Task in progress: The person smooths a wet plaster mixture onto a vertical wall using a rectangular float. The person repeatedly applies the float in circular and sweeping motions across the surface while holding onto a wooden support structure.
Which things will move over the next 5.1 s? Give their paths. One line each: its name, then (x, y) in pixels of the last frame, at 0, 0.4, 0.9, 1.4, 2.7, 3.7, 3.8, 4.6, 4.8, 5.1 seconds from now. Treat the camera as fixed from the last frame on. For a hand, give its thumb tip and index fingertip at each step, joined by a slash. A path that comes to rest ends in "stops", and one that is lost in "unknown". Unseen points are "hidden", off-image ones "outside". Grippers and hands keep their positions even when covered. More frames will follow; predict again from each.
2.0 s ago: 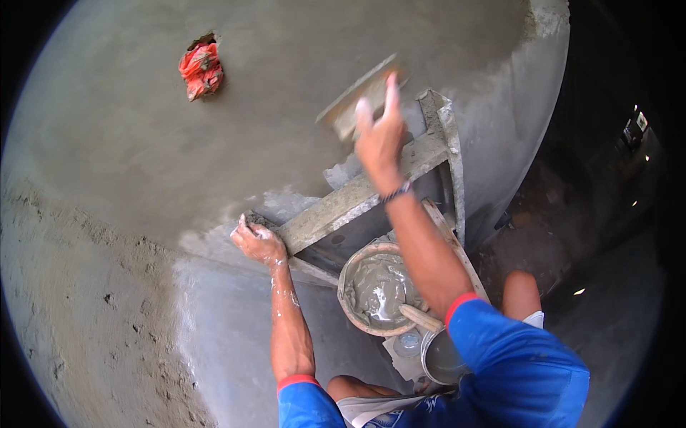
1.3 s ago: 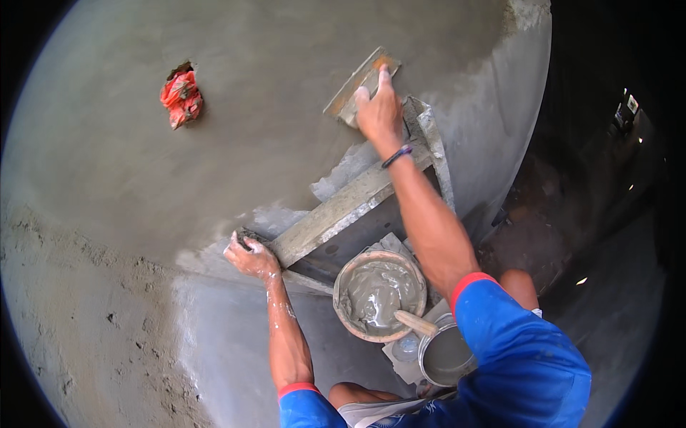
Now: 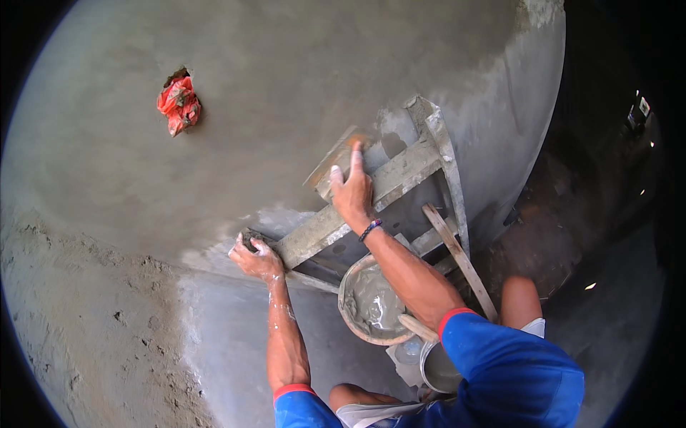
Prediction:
rectangular plastering float: (339, 165) (358, 136) (308, 163) (290, 142) (306, 135) (335, 86) (327, 68) (358, 72) (362, 39) (384, 76)
right hand: (339, 159)/(366, 133) (355, 133)/(381, 107) (307, 169)/(310, 132) (294, 155)/(289, 120) (327, 134)/(292, 136) (352, 82)/(319, 79) (345, 65)/(309, 57) (375, 75)/(346, 58) (380, 47)/(350, 25) (397, 83)/(368, 69)

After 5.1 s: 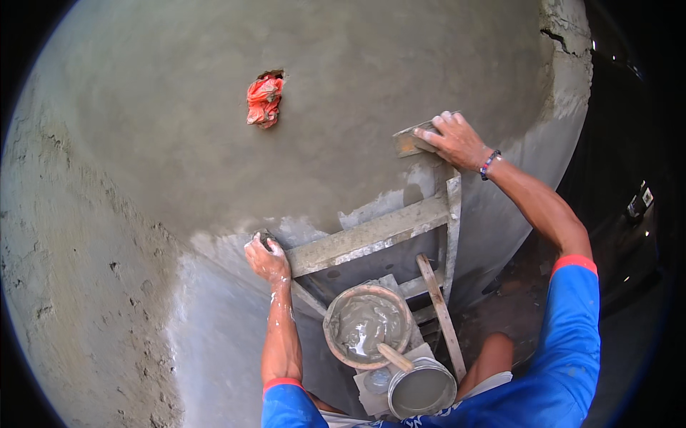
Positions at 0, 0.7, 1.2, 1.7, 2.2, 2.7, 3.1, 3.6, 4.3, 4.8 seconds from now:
rectangular plastering float: (424, 137) (344, 109) (369, 143) (395, 144) (400, 122) (375, 135) (368, 114) (309, 159) (389, 148) (469, 144)
right hand: (432, 145)/(414, 127) (367, 124)/(351, 97) (383, 149)/(362, 129) (409, 156)/(388, 135) (415, 138)/(393, 115) (392, 148)/(370, 125) (384, 131)/(364, 106) (330, 168)/(309, 148) (402, 151)/(383, 143) (474, 156)/(470, 132)

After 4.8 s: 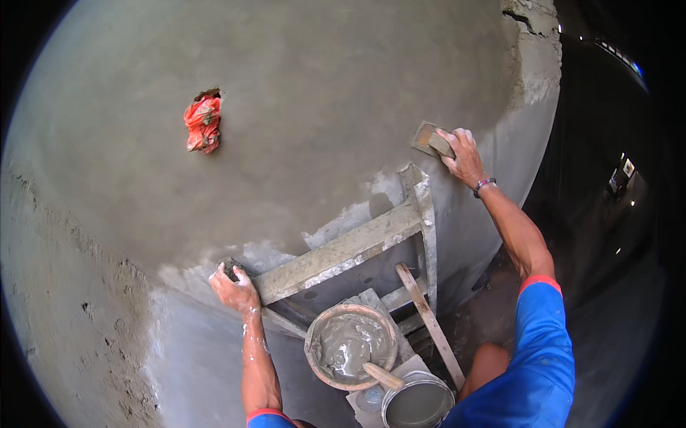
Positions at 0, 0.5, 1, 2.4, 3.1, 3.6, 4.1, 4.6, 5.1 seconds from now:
rectangular plastering float: (437, 142) (427, 142) (428, 151) (434, 147) (431, 145) (441, 125) (435, 132) (400, 117) (375, 106)
right hand: (444, 155)/(437, 129) (432, 151)/(432, 129) (434, 162)/(432, 140) (437, 158)/(440, 136) (430, 146)/(420, 127) (438, 127)/(436, 105) (432, 133)/(427, 112) (409, 131)/(387, 117) (393, 123)/(363, 110)

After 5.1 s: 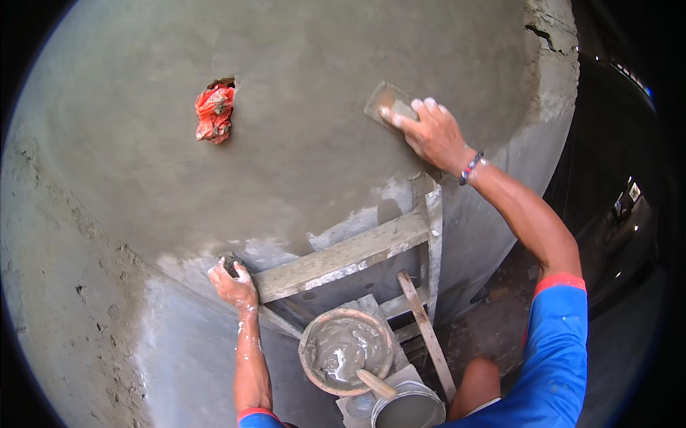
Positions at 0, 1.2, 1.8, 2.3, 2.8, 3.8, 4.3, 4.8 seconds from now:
rectangular plastering float: (394, 110) (376, 124) (403, 82) (436, 131) (470, 112) (499, 70) (418, 28) (473, 28)
right hand: (411, 129)/(382, 113) (389, 137)/(366, 120) (411, 102)/(405, 73) (428, 130)/(436, 105) (471, 107)/(482, 90) (500, 61)/(509, 49) (415, 23)/outside (474, 21)/(475, 0)

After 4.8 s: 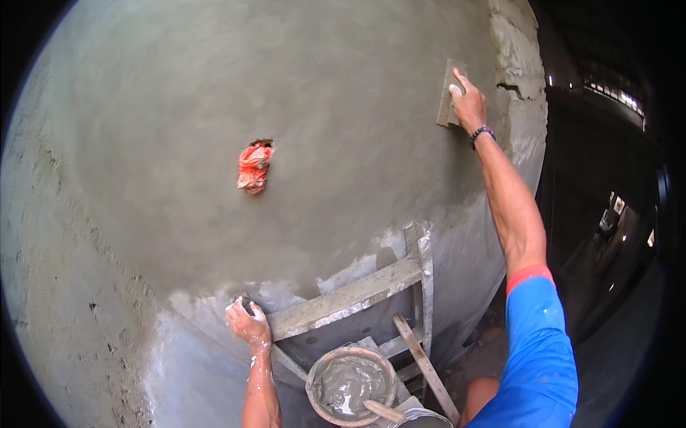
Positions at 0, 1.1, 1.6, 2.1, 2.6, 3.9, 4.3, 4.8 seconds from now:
rectangular plastering float: (452, 94) (390, 79) (373, 66) (363, 54) (312, 56) (402, 78) (451, 56) (440, 69)
right hand: (454, 87)/(455, 68) (383, 75)/(378, 55) (369, 61)/(360, 41) (360, 49)/(347, 32) (322, 63)/(305, 51) (393, 72)/(390, 50) (446, 46)/(446, 30) (440, 61)/(443, 45)

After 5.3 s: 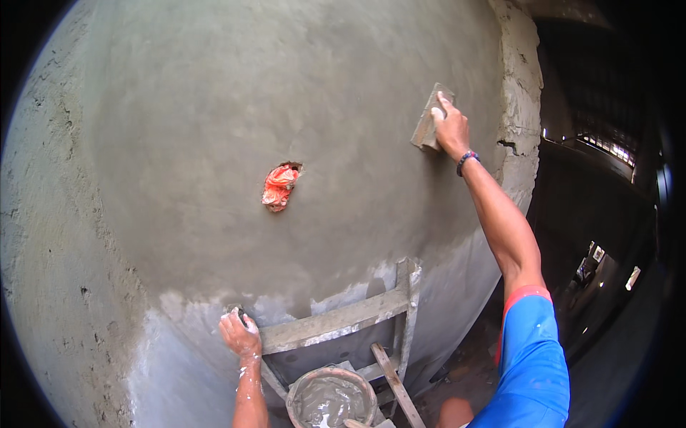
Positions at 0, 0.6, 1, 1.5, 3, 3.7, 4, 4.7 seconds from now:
rectangular plastering float: (433, 117) (451, 77) (443, 68) (423, 49) (382, 238) (387, 225) (365, 267) (385, 241)
right hand: (444, 105)/(449, 90) (448, 69)/(450, 55) (442, 60)/(443, 44) (422, 39)/(421, 25) (387, 231)/(406, 215) (386, 225)/(402, 208) (362, 264)/(380, 246) (376, 248)/(388, 224)

